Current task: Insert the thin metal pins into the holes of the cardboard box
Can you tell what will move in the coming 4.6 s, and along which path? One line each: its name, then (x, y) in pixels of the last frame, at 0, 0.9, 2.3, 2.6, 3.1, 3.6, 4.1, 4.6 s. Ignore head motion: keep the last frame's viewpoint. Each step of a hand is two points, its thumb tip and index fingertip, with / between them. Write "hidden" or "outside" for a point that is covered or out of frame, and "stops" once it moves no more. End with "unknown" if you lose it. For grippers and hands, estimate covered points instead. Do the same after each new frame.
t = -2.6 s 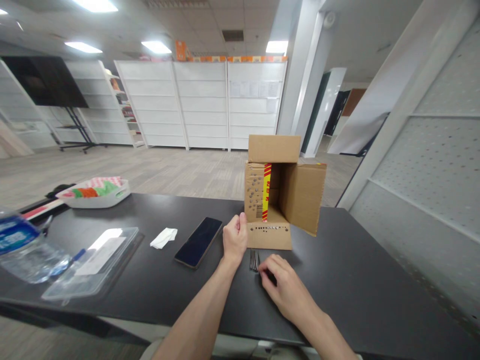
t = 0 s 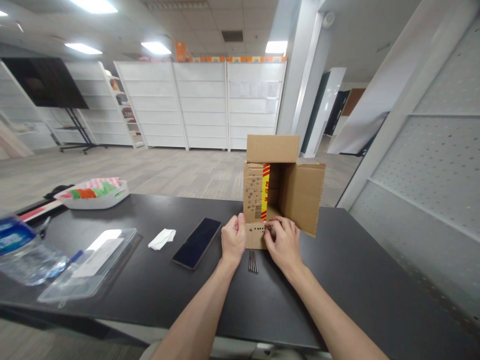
thin metal pin: (265, 227) (266, 227) (260, 259) (258, 261) stops
right hand: (269, 231)/(267, 227) (270, 229)/(268, 228) (267, 267)/(262, 269) (265, 273)/(259, 275) (265, 276)/(261, 280) (265, 275)/(262, 278) (265, 273)/(263, 277) (273, 237)/(271, 234)

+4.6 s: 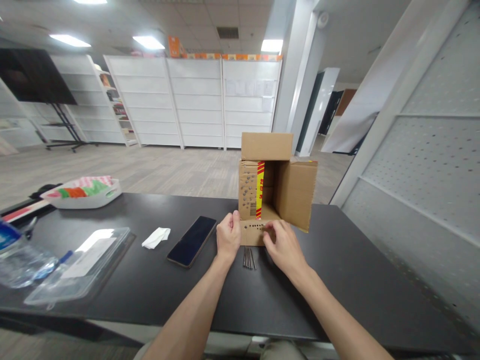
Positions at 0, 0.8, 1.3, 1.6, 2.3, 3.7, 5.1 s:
thin metal pin: (264, 227) (263, 224) (264, 223) (263, 222) (263, 222) (254, 259) (253, 259)
right hand: (267, 233)/(266, 230) (266, 226)/(265, 226) (265, 225)/(265, 225) (266, 224)/(266, 226) (265, 224)/(261, 223) (260, 269)/(255, 271) (262, 265)/(258, 265)

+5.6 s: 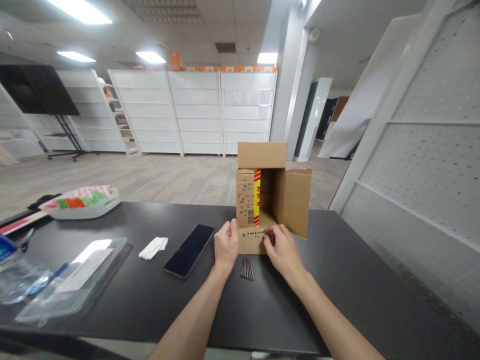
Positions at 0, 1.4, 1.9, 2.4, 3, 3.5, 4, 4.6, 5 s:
thin metal pin: (264, 234) (264, 233) (264, 233) (265, 233) (266, 231) (264, 251) (254, 270) stops
right hand: (269, 237)/(266, 235) (267, 235)/(265, 234) (268, 235)/(265, 234) (268, 233)/(266, 235) (268, 231)/(265, 233) (269, 252)/(264, 252) (262, 282)/(256, 286) (261, 281)/(257, 285) (266, 273)/(263, 273)

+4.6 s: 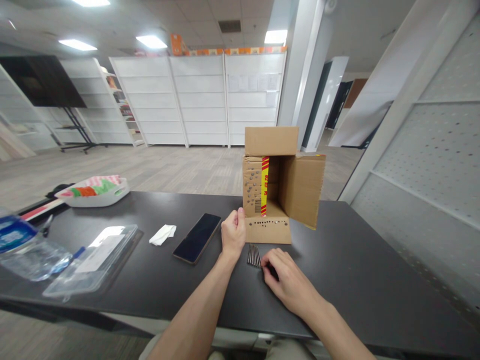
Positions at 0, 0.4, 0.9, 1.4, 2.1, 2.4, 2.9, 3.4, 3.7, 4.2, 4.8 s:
thin metal pin: hidden hidden (276, 221) (275, 221) (274, 220) (265, 239) (261, 257) (261, 257) (262, 257) hidden hidden
left hand: (242, 211)/(239, 226) (242, 211)/(240, 226) (242, 211)/(239, 226) (242, 211)/(239, 226) (242, 211)/(239, 226) (242, 211)/(240, 226) (241, 211)/(239, 226) (242, 211)/(239, 226) (241, 211)/(238, 226) (240, 215)/(235, 231) (239, 221)/(235, 231)
right hand: (268, 268)/(264, 271) (274, 261)/(270, 261) (278, 225)/(278, 222) (278, 223)/(278, 224) (278, 222)/(275, 222) (273, 249)/(269, 251) (268, 269)/(263, 272) (270, 270)/(264, 271) (270, 267)/(266, 269) (264, 268)/(259, 259) (248, 266)/(245, 250)

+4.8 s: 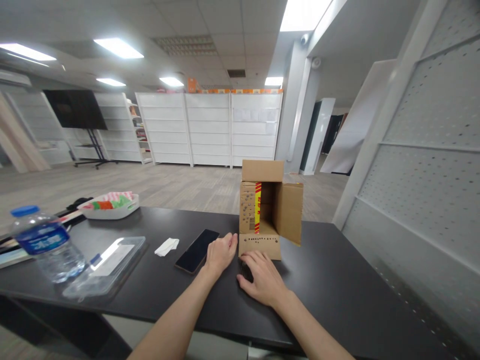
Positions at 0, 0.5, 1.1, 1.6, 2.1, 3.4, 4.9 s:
thin metal pin: hidden hidden hidden hidden (243, 265) (253, 235) (251, 238)
right hand: (241, 277)/(239, 262) (242, 276)/(239, 266) (243, 275)/(240, 267) (243, 274)/(240, 268) (244, 264)/(241, 265) (255, 237)/(250, 236) (252, 239)/(249, 240)

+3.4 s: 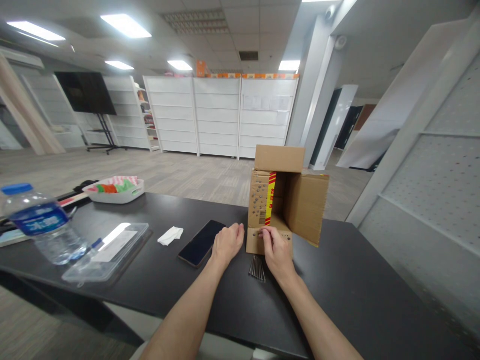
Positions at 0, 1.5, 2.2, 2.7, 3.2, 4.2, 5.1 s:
thin metal pin: (251, 266) (251, 266) hidden hidden hidden (260, 244) (265, 233)
right hand: (266, 232)/(260, 231) (262, 235)/(258, 235) (251, 269)/(251, 265) (251, 273)/(249, 265) (251, 274)/(249, 264) (262, 245)/(257, 248) (267, 234)/(262, 233)

